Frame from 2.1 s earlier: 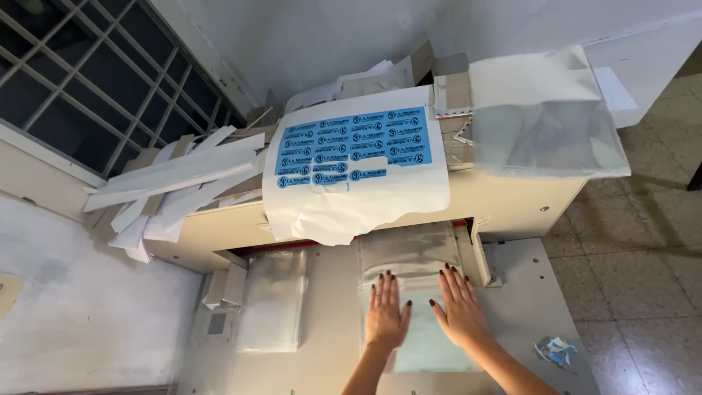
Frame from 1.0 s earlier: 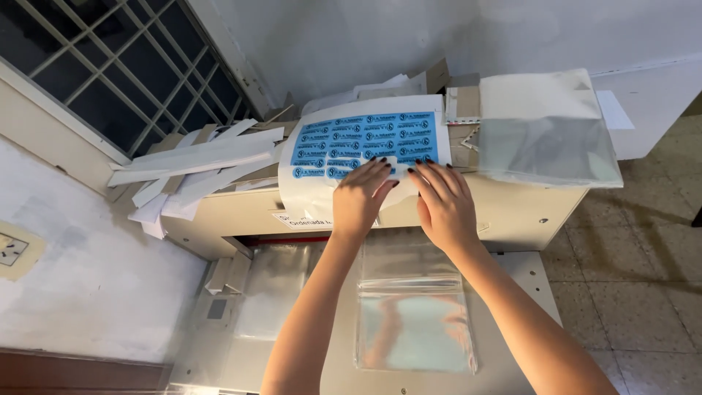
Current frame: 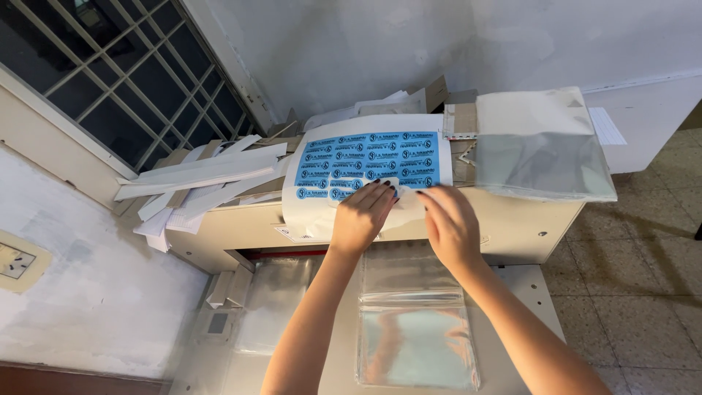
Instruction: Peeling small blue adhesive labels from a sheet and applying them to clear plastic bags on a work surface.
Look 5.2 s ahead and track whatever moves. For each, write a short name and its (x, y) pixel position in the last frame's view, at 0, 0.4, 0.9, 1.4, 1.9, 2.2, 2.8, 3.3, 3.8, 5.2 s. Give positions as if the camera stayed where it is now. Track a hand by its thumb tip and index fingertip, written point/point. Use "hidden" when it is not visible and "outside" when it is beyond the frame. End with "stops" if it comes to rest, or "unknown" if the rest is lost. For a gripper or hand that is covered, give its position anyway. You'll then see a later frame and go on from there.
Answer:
white sheet of blue labels: (367, 173) (365, 185) (368, 196) (362, 211) (360, 235) (360, 264) (390, 352) stops
left hand: (394, 198)/(395, 192) (422, 210)/(417, 199) (432, 229)/(438, 222) (403, 215)/(401, 210) (412, 230)/(418, 219) (431, 280)/(430, 277) (423, 346)/(431, 335) (424, 349)/(434, 338) (425, 351)/(439, 336) (435, 366)/(446, 343)
right hand: (433, 205)/(419, 194) (435, 215)/(433, 213) (428, 244)/(426, 229) (425, 261)/(430, 229) (421, 254)/(421, 226) (436, 280)/(426, 266) (450, 326)/(451, 322) (443, 326)/(449, 328) (434, 311)/(437, 311) (445, 321)/(447, 319)

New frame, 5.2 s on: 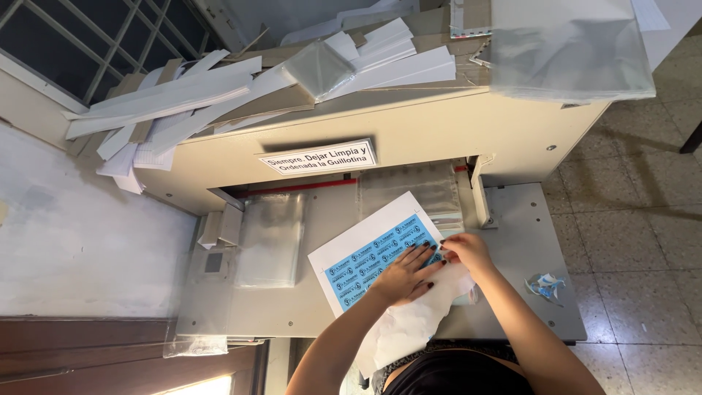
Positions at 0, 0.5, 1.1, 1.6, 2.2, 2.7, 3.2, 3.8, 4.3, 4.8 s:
white sticker waste border with cutouts: hidden (429, 240) (431, 241) (431, 238) (427, 231) (431, 232) (424, 229) (413, 221) (408, 220) (382, 217)
left hand: (433, 285)/(444, 264) (422, 284)/(438, 263) (411, 278)/(420, 257) (416, 275)/(421, 244) (415, 272)/(424, 242) (409, 270)/(422, 243) (416, 265)/(419, 222) (403, 219)/(413, 208) (406, 219)/(410, 213) (366, 228)/(367, 215)
right hand: (442, 243)/(443, 241) (431, 236)/(429, 232) (435, 237)/(436, 236) (435, 236)/(436, 235) (431, 230)/(433, 228) (439, 230)/(438, 229) (429, 230)/(431, 231) (405, 240)/(407, 241) (423, 232)/(418, 211) (414, 235)/(413, 214)

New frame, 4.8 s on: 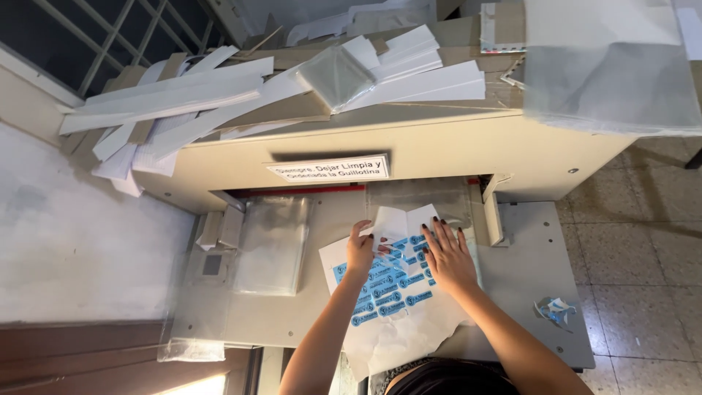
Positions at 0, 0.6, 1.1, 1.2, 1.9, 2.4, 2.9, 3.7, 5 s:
white sticker waste border with cutouts: (391, 228) (385, 234) (398, 230) (400, 226) (401, 239) (408, 238) (416, 224) (396, 226) (388, 230)
left hand: (373, 238)/(375, 225) (377, 252)/(383, 240) (399, 238)/(392, 225) (395, 244)/(390, 226) (405, 284)/(398, 262) (404, 282)/(401, 253) (404, 282)/(408, 250) (396, 282)/(399, 253) (401, 286)/(398, 278)
right hand: (423, 249)/(422, 226) (424, 250)/(425, 228) (398, 264)/(401, 226) (398, 254)/(405, 223) (414, 229)/(422, 214) (416, 222)/(420, 212) (412, 229)/(417, 212) (402, 231)/(394, 222) (388, 235)/(385, 216)

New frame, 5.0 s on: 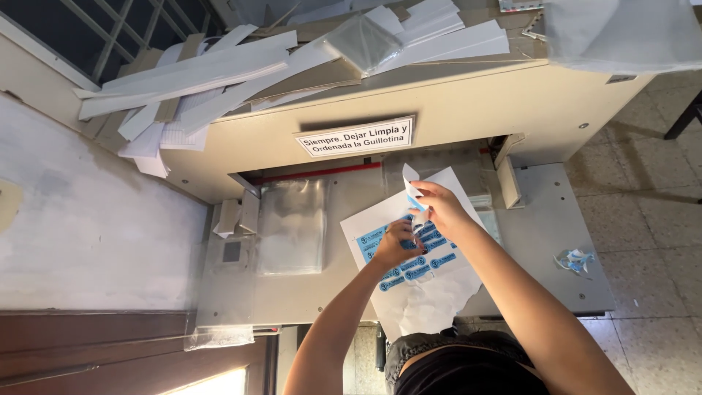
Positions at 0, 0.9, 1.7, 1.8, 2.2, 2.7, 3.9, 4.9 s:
white sheet of blue labels: (415, 251) (425, 257) (424, 256) (425, 256) (425, 253) (427, 252) (431, 255) (419, 259)
white sticker waste border with cutouts: (415, 195) (404, 202) (380, 216) (376, 219) (368, 223) (381, 213) (377, 215) (371, 215)
left hand: (427, 252)/(423, 245) (396, 213)/(402, 213) (366, 216)/(372, 229) (360, 225)/(365, 237) (355, 230)/(362, 246) (370, 214)/(378, 224) (366, 210)/(369, 216) (359, 213)/(360, 221)
right hand: (416, 199)/(410, 182) (413, 206)/(404, 202) (424, 227)/(416, 208) (422, 229)/(415, 209) (420, 230)/(415, 210) (411, 271)/(406, 253) (369, 259)/(386, 246) (369, 243)/(394, 235)

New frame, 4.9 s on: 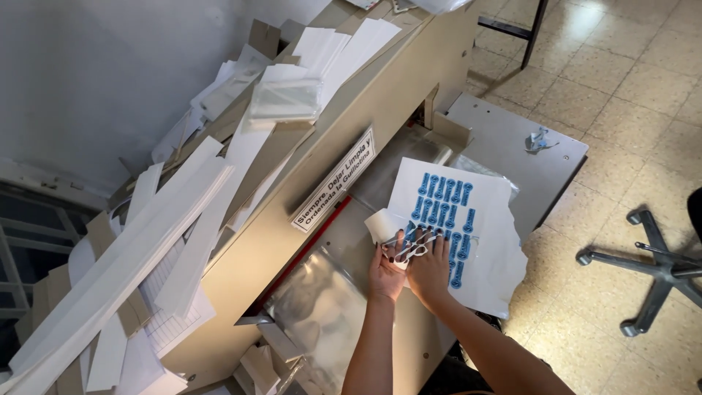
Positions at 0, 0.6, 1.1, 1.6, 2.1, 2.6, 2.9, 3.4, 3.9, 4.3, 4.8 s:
white sticker waste border with cutouts: (389, 233) (387, 235) (389, 236) (387, 244) (381, 270) (373, 287) (378, 296) stops
left hand: (377, 241)/(386, 245) (380, 243)/(386, 248) (379, 244)/(383, 242) (381, 244)/(386, 244) (370, 272)/(375, 270) (357, 300)/(368, 306) (362, 315)/(372, 321) (368, 315)/(379, 321) (371, 311)/(382, 318) (373, 308)/(382, 317) (372, 318)/(385, 336)
right hand: (407, 257)/(418, 231) (407, 258)/(412, 236) (409, 266)/(410, 245) (443, 217)/(433, 200) (415, 225)/(408, 202) (414, 223)/(407, 202) (416, 224)/(411, 204) (450, 256)/(451, 257) (432, 293)/(431, 269) (437, 303)/(432, 277) (439, 296)/(437, 269)

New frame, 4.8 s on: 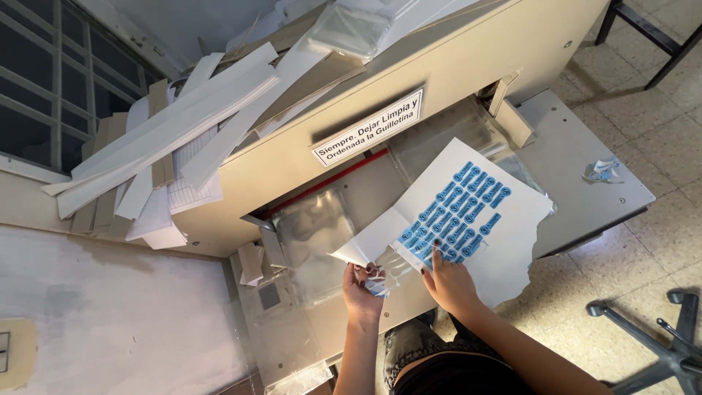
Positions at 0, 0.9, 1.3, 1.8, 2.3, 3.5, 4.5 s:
white sheet of blue labels: (469, 223) (466, 226) (469, 224) (466, 222) (470, 225) (468, 238) (498, 232)
white sticker waste border with cutouts: (370, 248) (370, 265) (363, 283) (353, 312) hidden outside outside
left hand: (355, 263)/(359, 282) (354, 281)/(358, 290) (340, 307)/(346, 313) (314, 358)/(322, 366) unknown
right hand: (425, 272)/(434, 249) (412, 228)/(410, 197) (412, 227)/(411, 196) (411, 225)/(411, 196) (425, 230)/(414, 207) (485, 256)/(491, 244) outside/(610, 372)

